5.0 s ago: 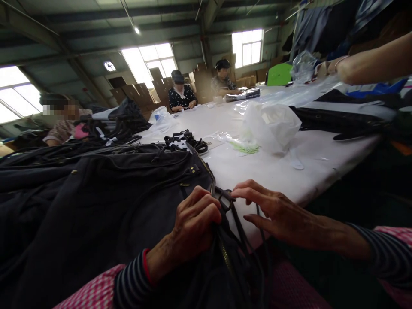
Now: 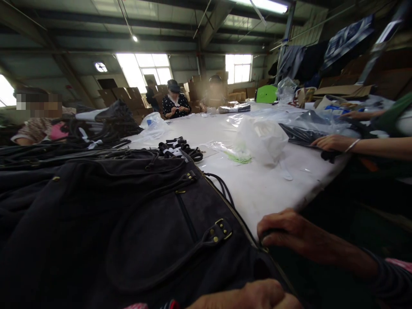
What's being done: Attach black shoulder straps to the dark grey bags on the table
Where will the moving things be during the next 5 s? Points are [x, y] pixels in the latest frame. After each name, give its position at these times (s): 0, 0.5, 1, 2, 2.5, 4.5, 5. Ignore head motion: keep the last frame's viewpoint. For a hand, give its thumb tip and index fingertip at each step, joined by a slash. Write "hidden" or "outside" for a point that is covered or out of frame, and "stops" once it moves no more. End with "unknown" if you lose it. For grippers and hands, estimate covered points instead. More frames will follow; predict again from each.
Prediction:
dark grey bag: [148, 236] [154, 230] [148, 222] [139, 207] [139, 199] [162, 241] hidden
right hand: [259, 240]/[258, 243] [263, 247]/[262, 247] [249, 226]/[246, 227] [202, 170]/[201, 173] [206, 191]/[206, 193] [231, 204]/[209, 189] [196, 128]/[210, 140]

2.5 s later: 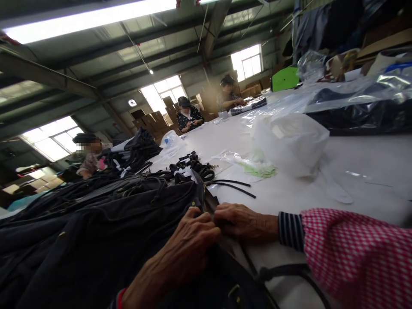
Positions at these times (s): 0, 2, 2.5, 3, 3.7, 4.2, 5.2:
dark grey bag: [138, 249] outside hidden hidden hidden hidden hidden
dark grey bag: hidden hidden hidden [161, 263] [180, 253] [183, 239] [168, 260]
right hand: [219, 225]/[219, 229] [254, 249]/[219, 230] [147, 191]/[188, 190] [221, 201]/[227, 212] [225, 236]/[219, 240] [234, 234]/[232, 231] [226, 219]/[222, 213]

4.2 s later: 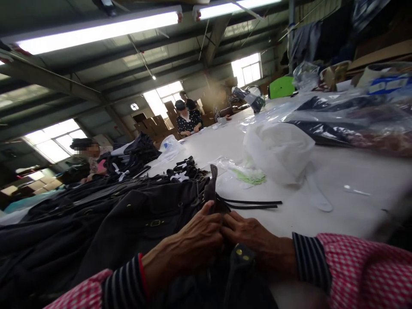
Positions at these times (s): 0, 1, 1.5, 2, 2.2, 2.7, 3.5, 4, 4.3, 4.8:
dark grey bag: [174, 245] [159, 265] [157, 271] [158, 266] [161, 268] [155, 273] [150, 257] [157, 244] [174, 232] [152, 256]
left hand: [231, 244]/[224, 251] [191, 251]/[211, 242] [203, 257]/[192, 266] [202, 239]/[197, 241] [201, 246]/[198, 234] [199, 245]/[202, 231] [210, 236]/[208, 240] [212, 235]/[212, 234] [221, 217]/[226, 219] [209, 236]/[207, 240]
right hand: [223, 241]/[222, 238] [217, 225]/[214, 220] [208, 220]/[204, 220] [209, 216]/[205, 213] [211, 214]/[208, 216] [212, 227]/[214, 234] [200, 209]/[197, 209] [196, 179]/[199, 181] [192, 177]/[190, 180] [207, 135]/[209, 137]

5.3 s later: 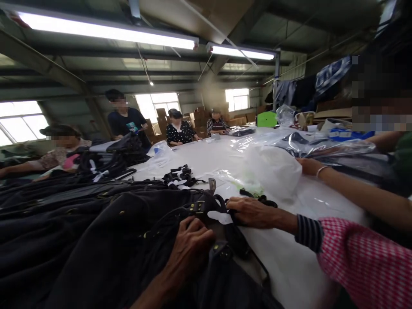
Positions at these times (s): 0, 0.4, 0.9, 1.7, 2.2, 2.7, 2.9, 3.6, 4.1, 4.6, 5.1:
dark grey bag: [154, 257] [158, 253] [156, 253] [148, 256] [156, 245] [158, 240] [159, 242] [155, 253] [161, 242] [152, 259] [152, 267]
bundled black shoulder strap with white band: [229, 223] [231, 222] [229, 206] [225, 202] [221, 199] stops
bundled black shoulder strap with white band: [257, 200] [245, 205] [239, 199] [229, 190] stops
right hand: [237, 212]/[228, 214] [255, 209]/[242, 203] [228, 194]/[224, 193] [210, 199]/[207, 195] [266, 192]/[265, 196] [269, 203]/[271, 206] [286, 217]/[289, 220] [262, 209]/[262, 213] [266, 203]/[260, 203] unknown

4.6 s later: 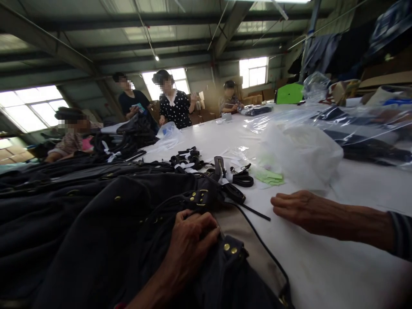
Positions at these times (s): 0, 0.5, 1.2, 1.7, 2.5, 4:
dark grey bag: [151, 249] [151, 258] [161, 245] [162, 250] [160, 260] [162, 230]
thin white plastic tag fastener: hidden [216, 284] [222, 242] [225, 223] [235, 254] hidden

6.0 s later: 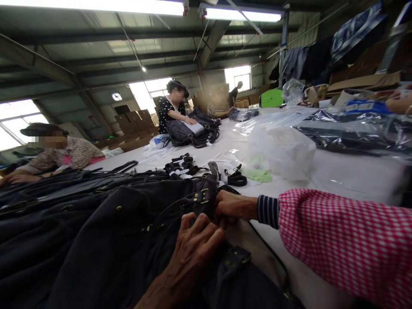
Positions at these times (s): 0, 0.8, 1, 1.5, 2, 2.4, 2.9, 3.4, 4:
dark grey bag: [158, 253] [160, 250] [158, 250] [160, 258] [162, 261] [159, 256] [159, 253] [167, 264] [164, 260]
thin white plastic tag fastener: hidden [226, 234] [220, 225] hidden hidden hidden hidden hidden hidden
left hand: [222, 237]/[222, 243] [216, 232]/[219, 237] [216, 232]/[219, 237] [220, 234]/[221, 237] [220, 235]/[222, 240] [220, 234]/[222, 238] [215, 232]/[207, 247] [208, 200]/[212, 199] [189, 212]/[202, 204]
right hand: [218, 220]/[213, 221] [240, 229]/[235, 228] [235, 232]/[231, 232] [232, 242]/[234, 239] [230, 241]/[215, 232] [229, 237]/[228, 238] [215, 203]/[211, 206] stops

